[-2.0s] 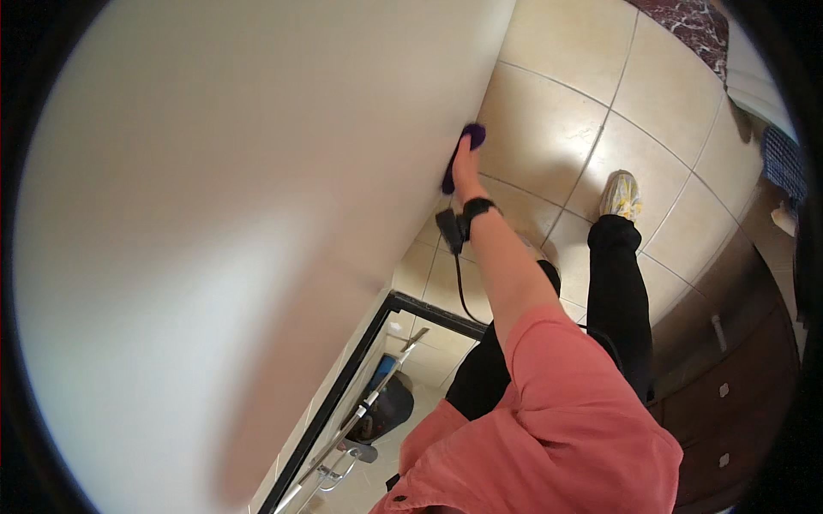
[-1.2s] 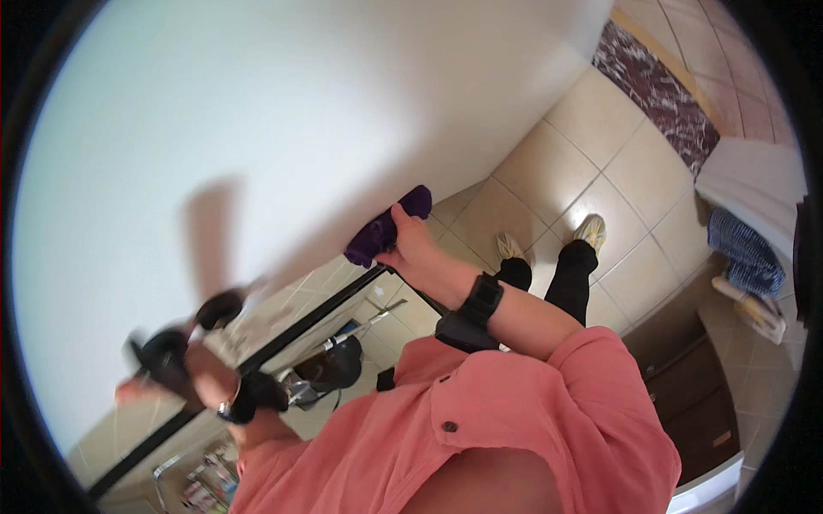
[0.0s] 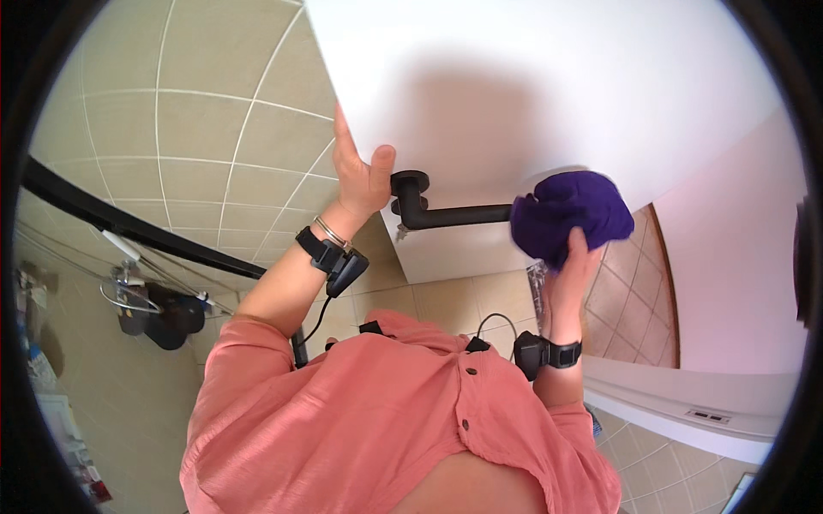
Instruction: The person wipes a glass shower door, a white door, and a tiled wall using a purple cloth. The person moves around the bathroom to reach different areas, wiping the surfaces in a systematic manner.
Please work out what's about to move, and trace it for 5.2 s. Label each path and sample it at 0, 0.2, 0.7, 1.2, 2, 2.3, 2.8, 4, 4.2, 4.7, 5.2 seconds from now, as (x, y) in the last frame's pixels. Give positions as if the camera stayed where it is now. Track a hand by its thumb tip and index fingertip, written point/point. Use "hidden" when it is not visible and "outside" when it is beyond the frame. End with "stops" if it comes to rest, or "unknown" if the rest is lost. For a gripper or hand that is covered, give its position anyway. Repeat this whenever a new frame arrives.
purple cloth: (568, 216) (450, 203) (495, 216) (547, 162) (343, 204) (290, 138) hidden (388, 163) (387, 211) (336, 37) hidden
white door with black handle: (540, 109) (553, 96) (571, 98) (603, 17) outside stops
left hand: (390, 148)/(343, 95) (392, 146)/(353, 89) (388, 146)/(360, 89) (397, 144)/(364, 88) (317, 212)/(341, 164) (283, 143)/(272, 98) unknown
right hand: (556, 224)/(557, 201) (462, 236)/(452, 190) (516, 226)/(498, 197) (534, 177)/(562, 130) (364, 235)/(331, 167) (400, 215)/(411, 157) (386, 164)/(425, 100) (393, 158)/(426, 87) (394, 150)/(424, 84) (404, 149)/(424, 91) (407, 156)/(427, 104)

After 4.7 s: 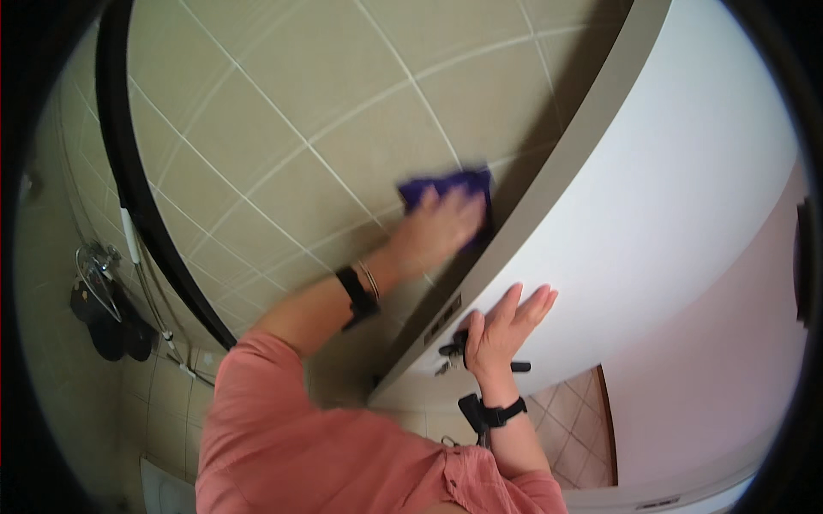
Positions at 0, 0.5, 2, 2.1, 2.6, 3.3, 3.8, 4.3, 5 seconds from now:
purple cloth: (447, 199) outside (282, 59) (209, 54) (206, 237) (213, 241) (293, 322) (304, 392) (168, 70)
left hand: (449, 238)/(469, 217) outside (305, 97)/(307, 52) (237, 72)/(214, 39) (212, 217)/(194, 232) (225, 235)/(198, 240) (280, 307)/(291, 313) (299, 375)/(310, 380) (133, 205)/(121, 181)
right hand: (477, 310)/(516, 281) (471, 314)/(506, 286) (495, 316)/(526, 291) (492, 316)/(524, 289) (488, 313)/(525, 283) (497, 313)/(532, 286) (505, 313)/(541, 285) (385, 383)/(392, 343) (164, 100)/(178, 57)

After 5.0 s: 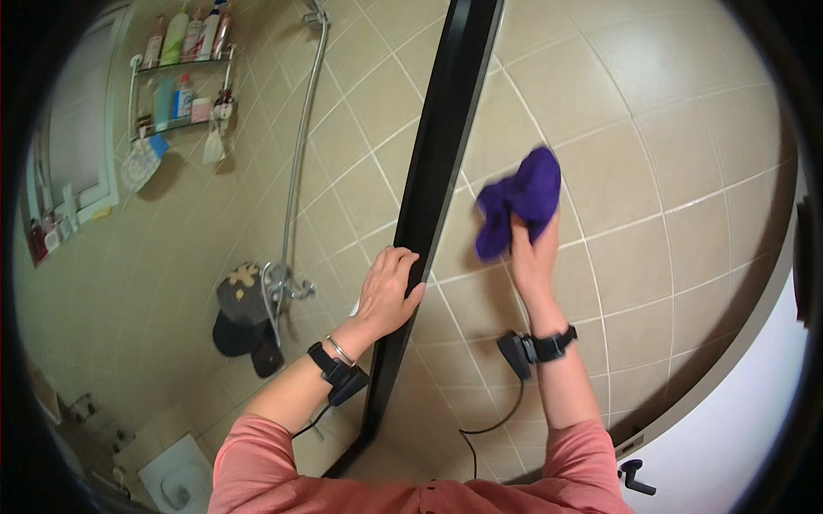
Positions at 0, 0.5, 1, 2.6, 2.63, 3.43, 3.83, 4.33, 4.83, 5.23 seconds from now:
purple cloth: (521, 199) (463, 114) outside (412, 295) (409, 304) (429, 255) (396, 361) (381, 406) (404, 415) (394, 351)
left hand: (422, 288)/(416, 258) (454, 246)/(426, 200) (449, 243)/(429, 205) (414, 224)/(400, 189) (415, 225)/(401, 190) (417, 219)/(408, 190) (417, 224)/(408, 194) (387, 258)/(385, 238) (389, 422)/(412, 399) (390, 362)/(407, 355)
right hand: (511, 225)/(532, 193) (467, 141)/(468, 90) (497, 1)/outside (409, 302)/(424, 276) (407, 313)/(419, 288) (430, 278)/(450, 248) (393, 373)/(407, 349) (390, 399)/(391, 391) (422, 419)/(402, 422) (451, 479)/(440, 477)

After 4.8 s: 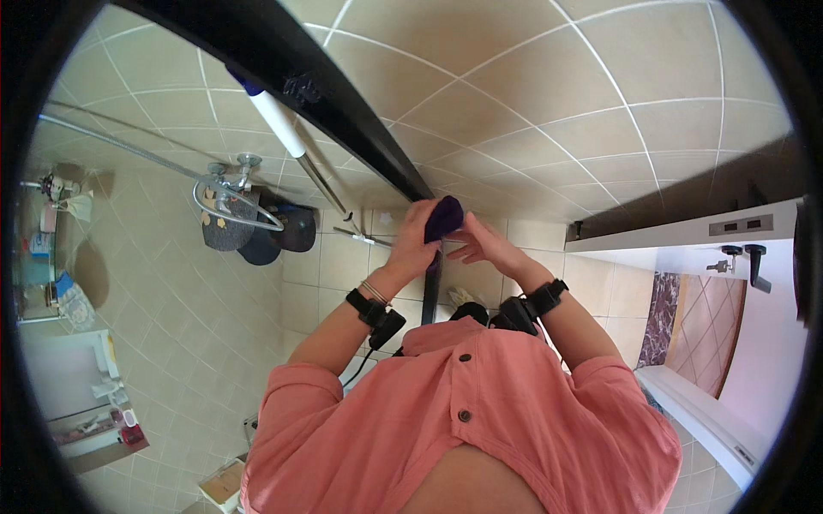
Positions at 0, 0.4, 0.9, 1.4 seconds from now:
purple cloth: (444, 218) (374, 148) (394, 182) (417, 205)
left hand: (432, 238)/(439, 195) (381, 164)/(394, 139) (401, 198)/(413, 182) (417, 216)/(428, 205)
right hand: (467, 213)/(448, 223) (543, 263)/(529, 260) (544, 296)/(534, 294) (502, 306)/(494, 305)

